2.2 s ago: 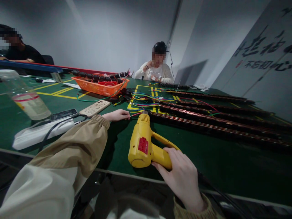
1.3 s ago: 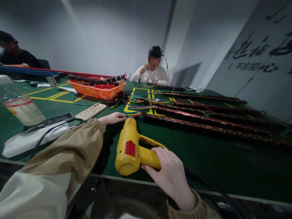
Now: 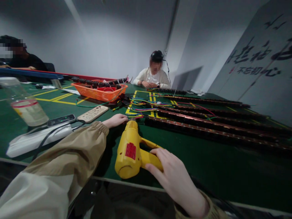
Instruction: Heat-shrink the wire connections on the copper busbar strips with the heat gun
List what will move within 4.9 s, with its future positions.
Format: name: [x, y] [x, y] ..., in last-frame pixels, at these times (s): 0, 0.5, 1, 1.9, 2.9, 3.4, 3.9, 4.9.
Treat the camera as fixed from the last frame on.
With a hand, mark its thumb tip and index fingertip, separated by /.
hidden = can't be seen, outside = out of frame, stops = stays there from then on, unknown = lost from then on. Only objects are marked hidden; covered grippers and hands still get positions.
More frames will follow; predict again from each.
yellow heat gun: [131, 151] [131, 151] [130, 150] [147, 144] [132, 145] [146, 143] [132, 148] [145, 143]
right hand: [146, 163]/[150, 155] [136, 139]/[138, 138] [135, 142]/[139, 136] [150, 138]/[154, 134] [139, 140]/[143, 135] [150, 139]/[155, 135] [137, 142]/[141, 136] [149, 137]/[154, 134]

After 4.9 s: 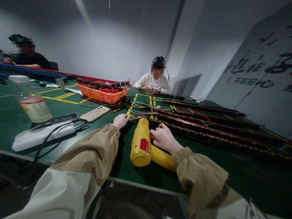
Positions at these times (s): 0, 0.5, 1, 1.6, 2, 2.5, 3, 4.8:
yellow heat gun: [144, 144] [143, 145] [130, 148] [142, 144] [144, 145] [134, 152] [130, 147] [130, 144]
left hand: [131, 116]/[129, 121] [131, 115]/[128, 121] [131, 116]/[128, 120] [132, 116]/[128, 121] [133, 121]/[128, 121] [128, 122]/[127, 122] [127, 121]/[127, 122] unknown
right hand: [148, 139]/[153, 136] [147, 140]/[151, 136] [135, 143]/[140, 137] [147, 140]/[151, 135] [148, 141]/[153, 136] [138, 145]/[143, 139] [136, 142]/[140, 136] [137, 140]/[141, 135]

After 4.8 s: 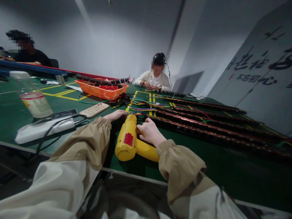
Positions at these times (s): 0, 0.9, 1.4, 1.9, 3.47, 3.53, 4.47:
yellow heat gun: [129, 139] [127, 138] [137, 140] [133, 143] [134, 144] [131, 143] [124, 144]
right hand: [135, 135]/[139, 130] [134, 134]/[138, 129] [143, 135]/[148, 131] [138, 137]/[143, 132] [139, 138]/[144, 134] [136, 138]/[141, 134] [130, 139]/[136, 135]

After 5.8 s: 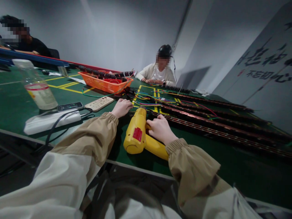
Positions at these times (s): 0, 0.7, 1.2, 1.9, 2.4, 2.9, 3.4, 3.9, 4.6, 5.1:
yellow heat gun: [138, 133] [130, 132] [130, 132] [142, 134] [139, 133] [131, 133] [133, 128] [148, 131] [131, 130] hidden
left hand: [132, 107]/[133, 108] [132, 107]/[133, 108] [132, 107]/[134, 108] [134, 104]/[133, 110] [136, 102]/[133, 110] stops
right hand: [145, 129]/[149, 126] [140, 129]/[142, 125] [140, 130]/[143, 126] [150, 131]/[154, 128] [148, 130]/[151, 127] [140, 129]/[144, 126] [141, 127]/[145, 123] [154, 129]/[158, 126] [140, 127]/[142, 123] unknown

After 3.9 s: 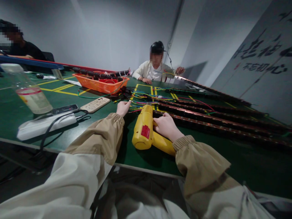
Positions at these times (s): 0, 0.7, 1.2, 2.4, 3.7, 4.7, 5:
yellow heat gun: [145, 130] [128, 129] hidden [133, 128] [138, 131] [127, 128] [130, 136]
right hand: [152, 127]/[155, 123] [137, 126]/[140, 122] unknown

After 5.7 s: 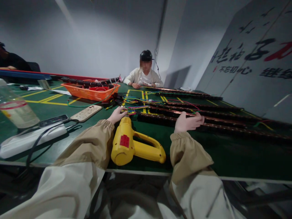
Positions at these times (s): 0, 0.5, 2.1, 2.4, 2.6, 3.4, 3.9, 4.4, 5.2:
yellow heat gun: [125, 141] [125, 141] [125, 141] [125, 141] [125, 141] [125, 141] [126, 141] [145, 153] [148, 148]
copper busbar strip with wires: [201, 128] [197, 125] [207, 120] stops
copper busbar strip with wires: [196, 112] [196, 112] [193, 108] [194, 106] [197, 106] [185, 118] [191, 123] [193, 125] [194, 127]
left hand: [128, 112]/[128, 111] [128, 112]/[128, 112] [145, 95]/[141, 95] [148, 89]/[145, 87] [146, 89]/[145, 86] [129, 101]/[128, 101] [131, 112]/[129, 113] [135, 116]/[134, 117] [118, 118]/[116, 120]
right hand: [183, 112]/[193, 111] [183, 117]/[191, 117] [182, 110]/[187, 110] [185, 102]/[182, 103] [189, 99]/[183, 99] [166, 106]/[164, 107] [129, 165]/[133, 138] [156, 162]/[158, 157] [160, 160]/[160, 152]

